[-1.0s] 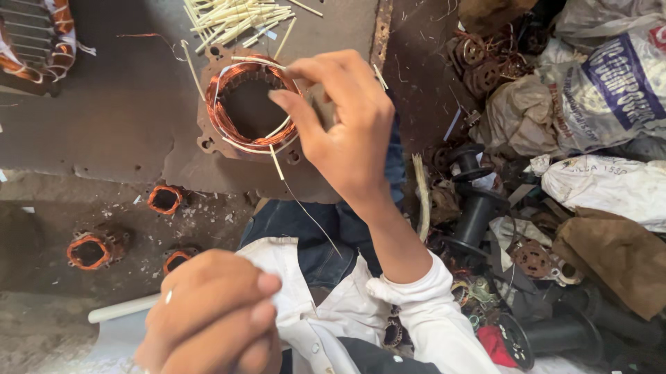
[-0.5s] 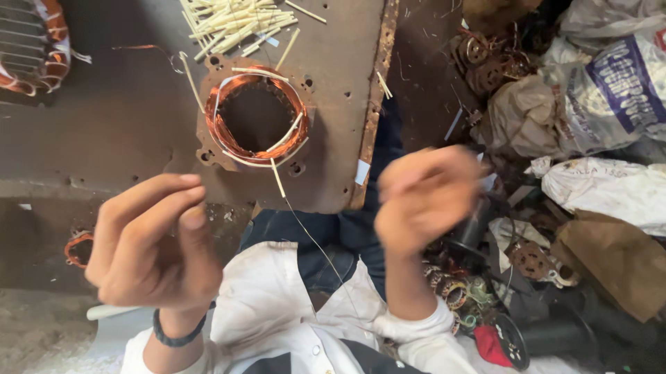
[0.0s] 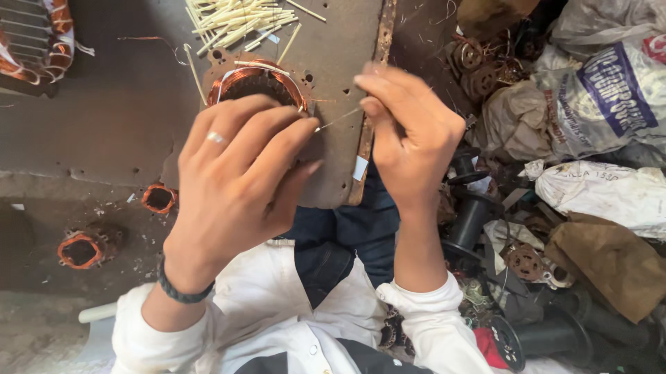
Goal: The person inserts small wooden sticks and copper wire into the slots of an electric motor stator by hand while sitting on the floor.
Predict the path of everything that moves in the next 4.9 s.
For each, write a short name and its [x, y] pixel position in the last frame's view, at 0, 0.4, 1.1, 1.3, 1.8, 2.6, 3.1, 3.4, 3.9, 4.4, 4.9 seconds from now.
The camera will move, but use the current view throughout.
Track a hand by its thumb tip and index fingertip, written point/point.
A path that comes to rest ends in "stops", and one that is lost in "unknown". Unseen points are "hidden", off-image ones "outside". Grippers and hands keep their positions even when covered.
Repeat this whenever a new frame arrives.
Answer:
thin copper lead wire with cream sleeve: [335, 121] [357, 131] [351, 138] [353, 140] [359, 143] [369, 147] [358, 144] [353, 144] [343, 152] [341, 141] [345, 143]
left hand: [307, 162]/[312, 120] [323, 149]/[342, 124] [330, 146]/[337, 133] [328, 146]/[330, 136] [311, 161]/[322, 143] [311, 163]/[324, 143] [329, 153]/[326, 136] [326, 155]/[324, 138] [314, 158]/[321, 140] [324, 155]/[328, 139] [326, 147]/[333, 139]
right hand: [367, 92]/[365, 79] [381, 125]/[367, 128] [355, 143]/[357, 136] [338, 157]/[346, 153] [342, 154]/[345, 146] [408, 151]/[406, 146] [452, 143]/[459, 122] [430, 148]/[442, 126] [350, 144]/[350, 134] [352, 137]/[353, 147] [352, 148]/[358, 138]

